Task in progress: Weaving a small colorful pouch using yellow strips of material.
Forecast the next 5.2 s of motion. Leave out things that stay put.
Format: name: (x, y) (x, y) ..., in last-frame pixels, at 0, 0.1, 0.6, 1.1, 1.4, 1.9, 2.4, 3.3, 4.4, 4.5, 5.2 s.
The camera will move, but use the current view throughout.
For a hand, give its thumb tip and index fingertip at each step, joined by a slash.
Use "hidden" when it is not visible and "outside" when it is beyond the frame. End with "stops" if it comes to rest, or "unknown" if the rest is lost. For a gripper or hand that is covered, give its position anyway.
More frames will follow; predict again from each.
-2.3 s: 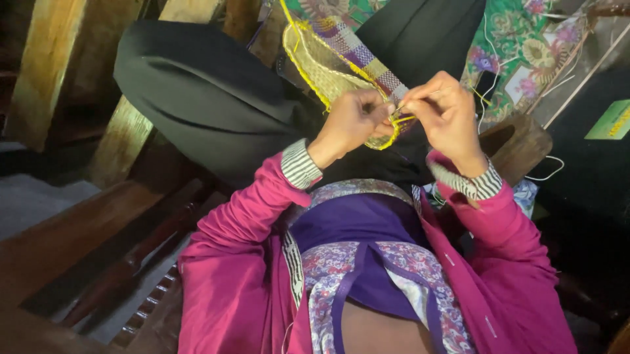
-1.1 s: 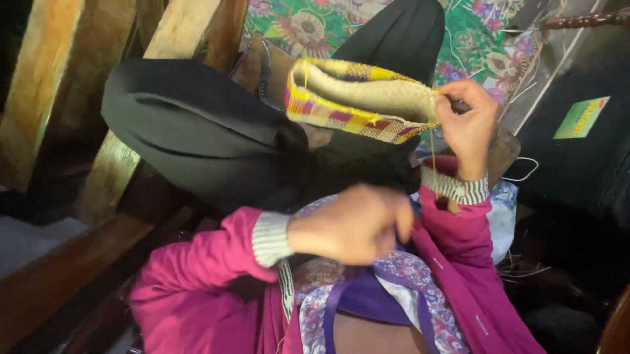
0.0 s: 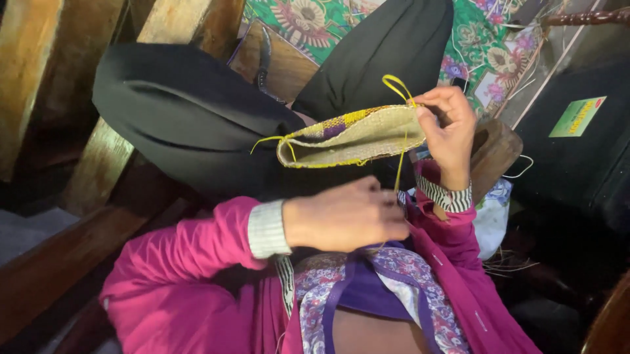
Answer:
colorful woven pouch: (352, 136) (344, 129) (357, 145) (361, 153) (394, 151) (327, 146) (342, 146) (331, 146) (332, 147) (328, 149) (356, 159)
long yellow strip: (400, 169) (397, 212) (398, 194) (399, 205) (396, 205) (393, 204) (375, 227) (387, 222) stops
left hand: (392, 222)/(395, 224) (399, 174)/(400, 171) (401, 84)/(405, 77) (389, 90)/(386, 87) (399, 124)/(380, 133) (402, 141)/(397, 141) (380, 176)/(377, 173) (391, 143)/(388, 147) (391, 149)/(384, 149) (392, 140)/(384, 142) (396, 123)/(403, 124)
right hand: (419, 109)/(426, 96) (419, 111)/(423, 101) (409, 120)/(407, 116) (405, 128)/(408, 118) (408, 120)/(404, 113) (412, 124)/(401, 112) (407, 130)/(403, 115) (402, 130)/(402, 123) (399, 122)/(410, 100) (401, 120)/(410, 103) (396, 136)/(421, 107)

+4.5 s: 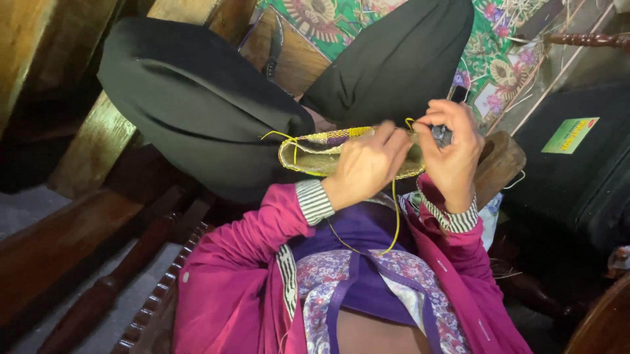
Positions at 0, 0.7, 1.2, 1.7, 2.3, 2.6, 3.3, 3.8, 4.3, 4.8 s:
colorful woven pouch: (340, 146) (366, 158) (369, 160) (373, 164) (338, 148) (355, 145) (356, 147) (387, 163) (383, 160) (392, 138)
long yellow strip: (398, 224) (395, 225) (404, 221) (403, 218) (394, 224) (393, 228) (381, 235) (387, 190) (379, 165) (379, 186)
left hand: (407, 142)/(399, 143) (410, 125)/(417, 127) (418, 127)/(422, 129) (408, 112)/(410, 115) (404, 157)/(400, 155) (387, 170)/(384, 167) (391, 184)/(393, 185) (391, 110)/(398, 111) (393, 127)/(397, 116) (403, 109)/(403, 110)
right hand: (417, 122)/(429, 106) (411, 138)/(439, 111) (413, 147)/(448, 116) (418, 141)/(439, 113) (414, 146)/(449, 106) (412, 148)/(443, 110) (414, 147)/(440, 117) (411, 143)/(441, 116) (412, 146)/(451, 111) (418, 121)/(456, 90)

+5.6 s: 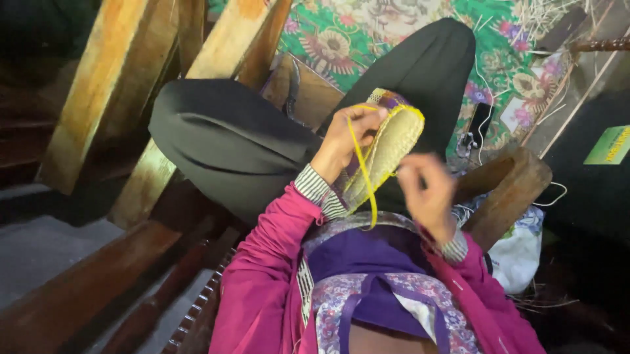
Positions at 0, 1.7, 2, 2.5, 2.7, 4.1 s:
colorful woven pouch: (386, 146) (384, 142) (383, 155) (370, 145) stops
long yellow strip: (366, 179) hidden hidden (417, 220) (429, 236) (497, 153)
left hand: (389, 114)/(386, 114) (416, 160)/(403, 160) (407, 153)/(417, 129) (410, 184)/(429, 175) (423, 184)/(432, 182) (425, 179)/(422, 166)

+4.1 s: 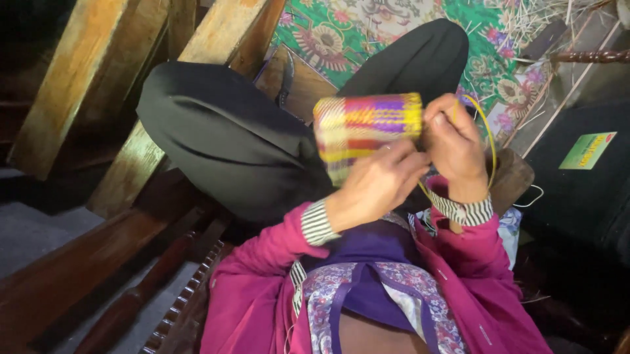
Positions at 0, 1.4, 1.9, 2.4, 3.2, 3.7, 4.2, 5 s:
colorful woven pouch: (364, 130) (331, 155) (376, 139) (383, 46) (359, 55) (365, 67) (366, 68) (367, 75)
long yellow strip: (490, 143) (398, 192) hidden hidden (439, 152) (441, 161) (438, 164) (395, 254)
left hand: (421, 168)/(418, 155) (348, 110)/(353, 112) (345, 150)/(344, 140) (345, 120)/(339, 118) (357, 114)/(354, 106) (357, 118)/(360, 110) (357, 122)/(367, 111) (378, 143)/(385, 129)
right hand: (437, 117)/(427, 117) (439, 109)/(440, 105) unknown

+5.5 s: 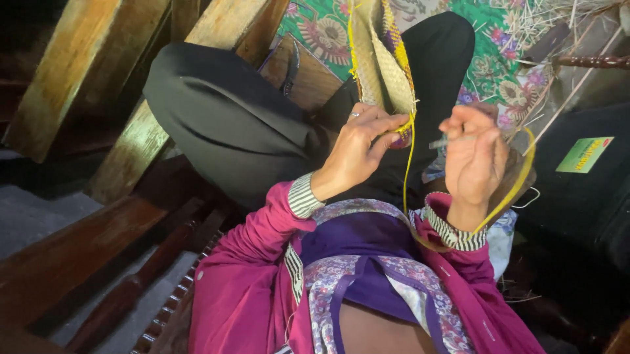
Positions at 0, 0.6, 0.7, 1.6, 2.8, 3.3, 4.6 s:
colorful woven pouch: (384, 67) (367, 65) (366, 66) (373, 63) (379, 61) (338, 82) (338, 89)
long yellow strip: (477, 228) (467, 192) (475, 194) (487, 172) (500, 176) (410, 96) (407, 55)
thin metal needle: (448, 142) (440, 96) (441, 97) (412, 114) (424, 106) (380, 73) hidden
left hand: (397, 133)/(405, 117) (376, 116)/(388, 105) (376, 117)/(389, 104) (382, 122)/(395, 112) (384, 125)/(399, 112) (378, 113)/(380, 95) (377, 112)/(374, 86)
right hand: (493, 129)/(458, 107) (413, 97)/(418, 97) (417, 97)/(422, 99) (415, 99)/(421, 97) (414, 104)/(425, 98) (401, 111)/(400, 114) (362, 173)/(354, 144)

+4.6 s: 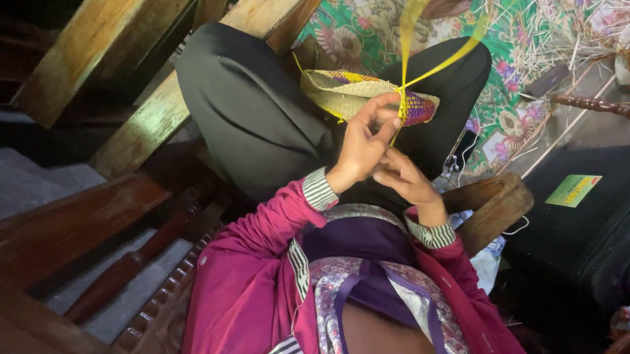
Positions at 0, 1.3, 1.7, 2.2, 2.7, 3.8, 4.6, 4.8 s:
colorful woven pouch: (362, 94) (352, 91) (372, 118) (359, 104) (361, 85) (338, 73) (387, 107) (439, 129)
long yellow strip: (433, 71) (392, 184) (366, 178) (354, 156) (337, 158) (314, 170) (416, 160) (554, 279)
left hand: (397, 121)/(397, 95) (399, 110)/(392, 115) (393, 110)/(402, 104) (343, 89)/(344, 90) (351, 107)/(348, 112) (341, 113)/(335, 101) (356, 129)/(364, 122) (433, 186)/(435, 176)
right hand: (373, 179)/(369, 150) (403, 132)/(406, 124) (405, 139)/(395, 136) (391, 113)/(374, 109) (364, 117)/(361, 117) (349, 125)/(361, 137) (410, 149)/(425, 163) (490, 191)/(481, 208)

